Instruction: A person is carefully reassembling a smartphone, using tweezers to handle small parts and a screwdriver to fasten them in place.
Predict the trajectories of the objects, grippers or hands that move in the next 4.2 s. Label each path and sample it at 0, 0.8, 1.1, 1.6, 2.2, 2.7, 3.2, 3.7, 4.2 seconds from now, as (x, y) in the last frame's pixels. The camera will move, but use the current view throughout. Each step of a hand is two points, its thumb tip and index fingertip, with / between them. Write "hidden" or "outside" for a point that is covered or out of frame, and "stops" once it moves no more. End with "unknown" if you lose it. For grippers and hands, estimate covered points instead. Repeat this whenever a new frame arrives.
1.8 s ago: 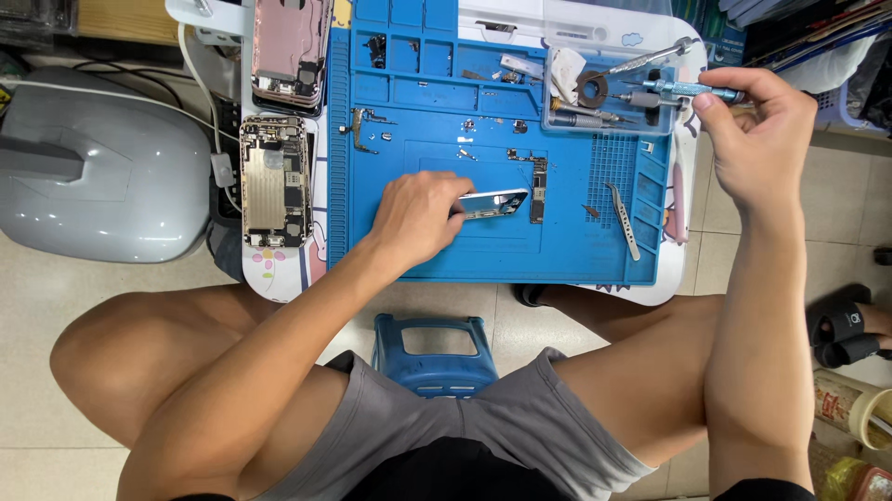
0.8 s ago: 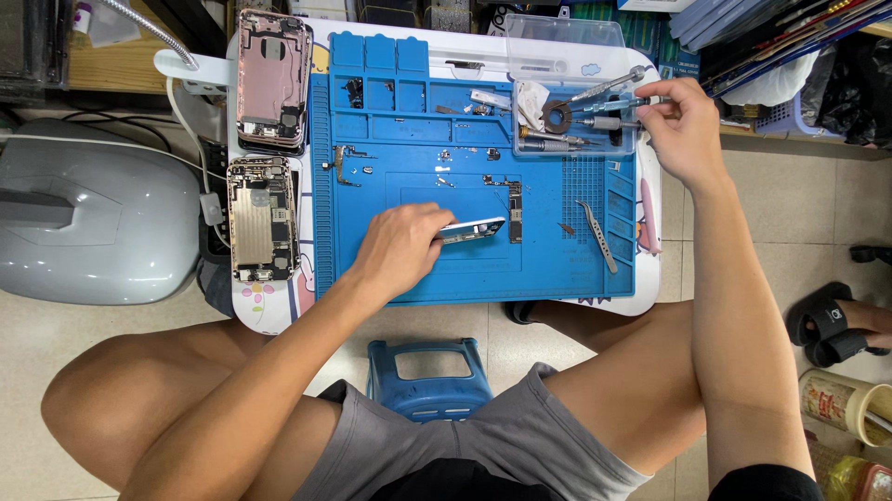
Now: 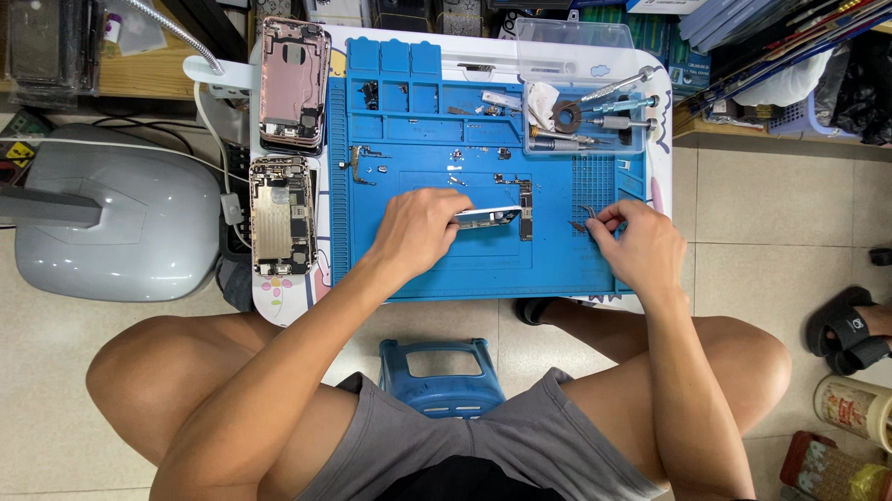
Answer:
curved metal tweezers: (599, 223) (580, 174) (596, 165) (562, 145) (542, 139) (545, 142) (545, 196) (519, 198) (560, 189)
left hand: (453, 223)/(464, 218) (453, 229)/(467, 219) (450, 230)/(469, 219) (457, 225)/(464, 224) (462, 221)/(462, 225) (493, 206)/(485, 209) (456, 169)/(481, 181) (474, 185)/(482, 187) (478, 191)/(479, 189)
right hand: (594, 224)/(602, 223) (594, 164)/(573, 149) (570, 148)/(584, 131) (545, 138)/(542, 132) (522, 131)/(521, 130) (524, 131)/(520, 131) (525, 188)/(520, 185) (507, 193)/(502, 189) (549, 178)/(536, 181)

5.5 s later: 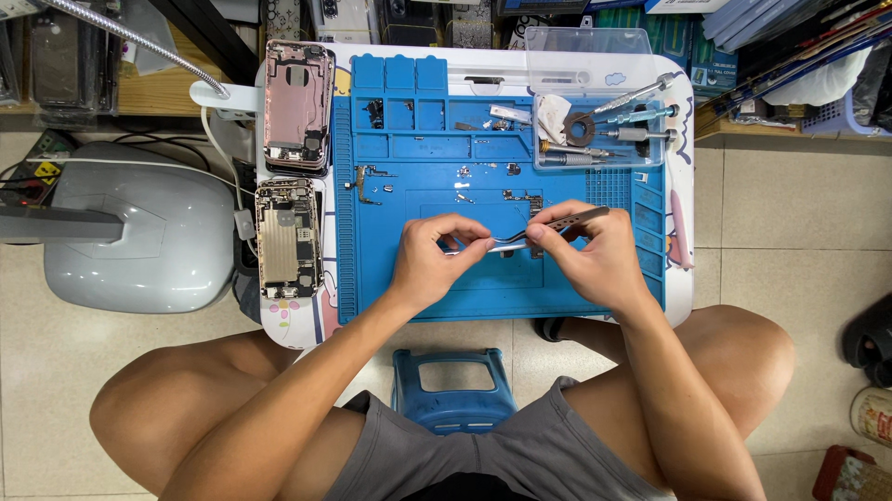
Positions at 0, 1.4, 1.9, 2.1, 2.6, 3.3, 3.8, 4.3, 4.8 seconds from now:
curved metal tweezers: (555, 225) (550, 220) (532, 299) (509, 285) (497, 283) stops
left hand: (488, 239)/(490, 234) (491, 247)/(492, 220) (484, 219)/(492, 212) stops
right hand: (530, 227)/(527, 226) (530, 219)/(526, 224) (515, 285)/(513, 283) (503, 268)/(497, 263) (487, 265)/(483, 259) stops

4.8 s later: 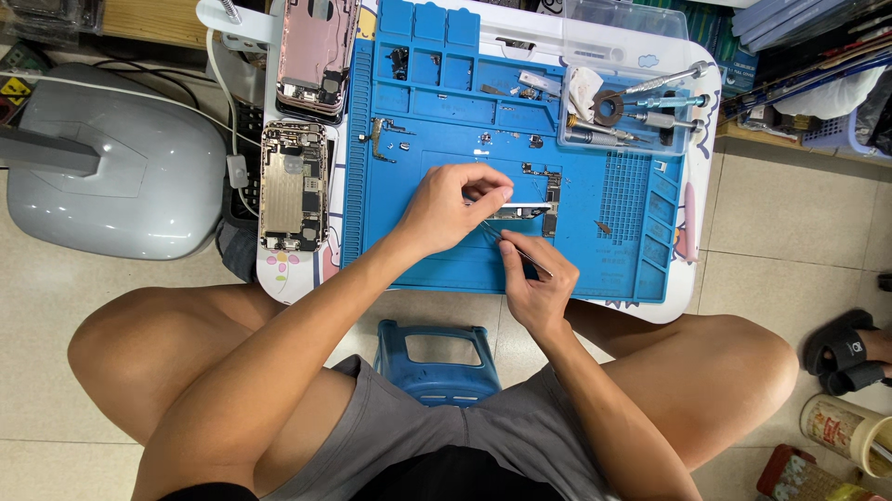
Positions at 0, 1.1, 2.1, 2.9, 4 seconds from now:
blue precision screwdriver: (669, 102) (669, 102) (696, 94) (603, 232) (527, 209)
curved metal tweezers: (521, 253) (639, 206) stops
right hand: (505, 237)/(500, 231) (642, 207)/(638, 196) (738, 88)/(738, 74) (583, 206)/(596, 180) (519, 207)/(517, 205)

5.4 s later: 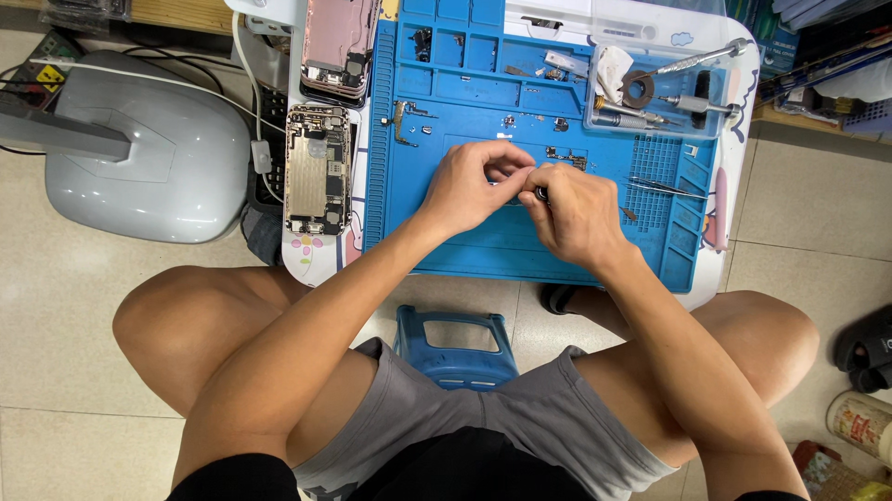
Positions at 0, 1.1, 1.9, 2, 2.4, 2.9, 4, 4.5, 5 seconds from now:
blue precision screwdriver: (539, 193) (539, 194) (538, 193) (539, 192) (536, 197) (534, 205) (534, 213) (555, 204) (572, 199)
left hand: (529, 172)/(536, 163) (530, 173)/(537, 163) (520, 162)/(531, 172) (516, 165)/(526, 178) (479, 212)/(502, 206) (484, 215)/(492, 216) (488, 219)/(495, 213) (487, 221)/(494, 215) (486, 223)/(492, 221)
right hand: (527, 191)/(527, 190) (525, 191)/(528, 190) (524, 191)/(530, 190) (527, 190)/(530, 187) (523, 195)/(527, 192) (522, 201)/(527, 200) (527, 213)/(530, 211) (578, 197)/(574, 196) (603, 181)/(597, 190)

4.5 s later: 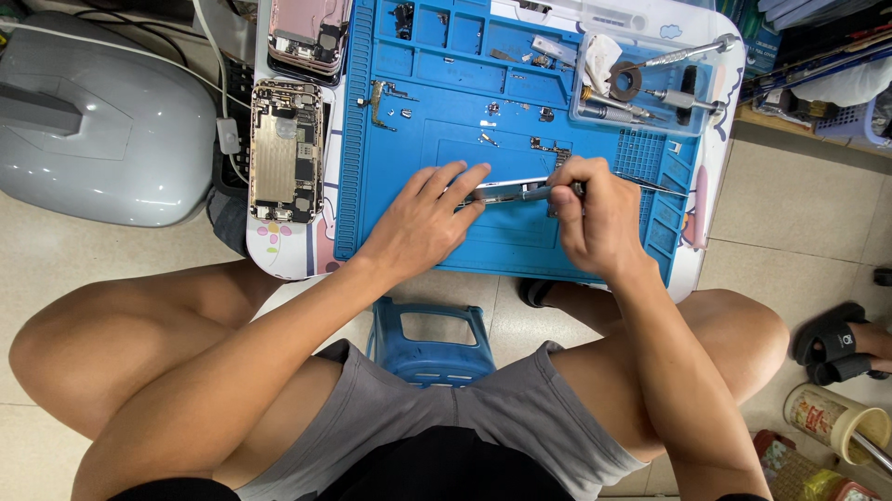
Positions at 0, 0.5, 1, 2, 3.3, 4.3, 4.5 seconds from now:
blue precision screwdriver: (537, 195) (555, 190) (550, 207) (707, 84) (695, 83) stops
curved metal tweezers: (652, 186) (652, 186) (652, 186) (652, 186) (673, 182) (580, 220) (565, 212)
left hand: (466, 210)/(473, 204) (465, 213)/(472, 211) (494, 226)/(492, 217) (488, 220)/(483, 220) stops
right hand: (561, 189)/(557, 188) (587, 172)/(580, 181) (539, 198)/(568, 194) (730, 69)/(717, 75) (668, 202)/(681, 179) (552, 220)/(547, 223) (538, 209)/(528, 217)

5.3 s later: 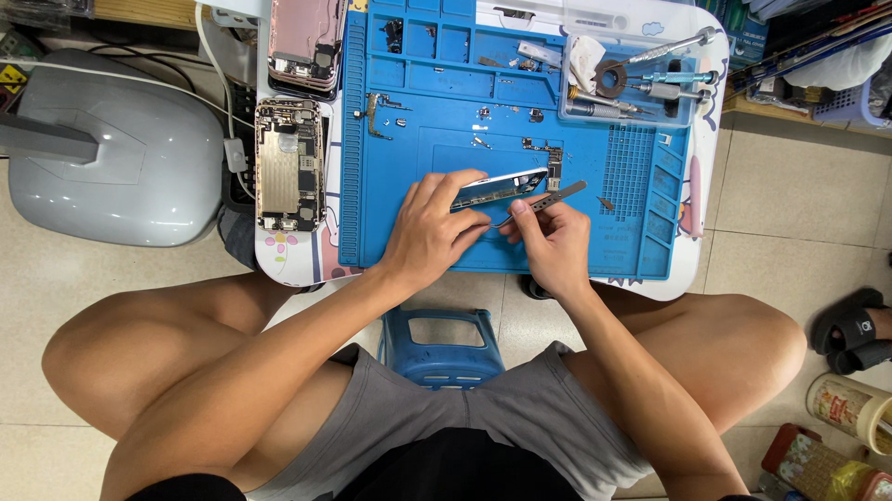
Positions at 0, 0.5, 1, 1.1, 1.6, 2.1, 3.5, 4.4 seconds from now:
curved metal tweezers: (545, 205) (545, 203) (572, 194) (590, 191) (610, 255) (599, 269) (601, 267) (576, 233)
right hand: (517, 201)/(508, 212) (520, 202)/(510, 213) (549, 189)/(535, 198) (567, 186)/(551, 194) (578, 253)/(579, 248) (567, 265)/(568, 265) (571, 261)/(569, 266) (541, 222)/(540, 220)

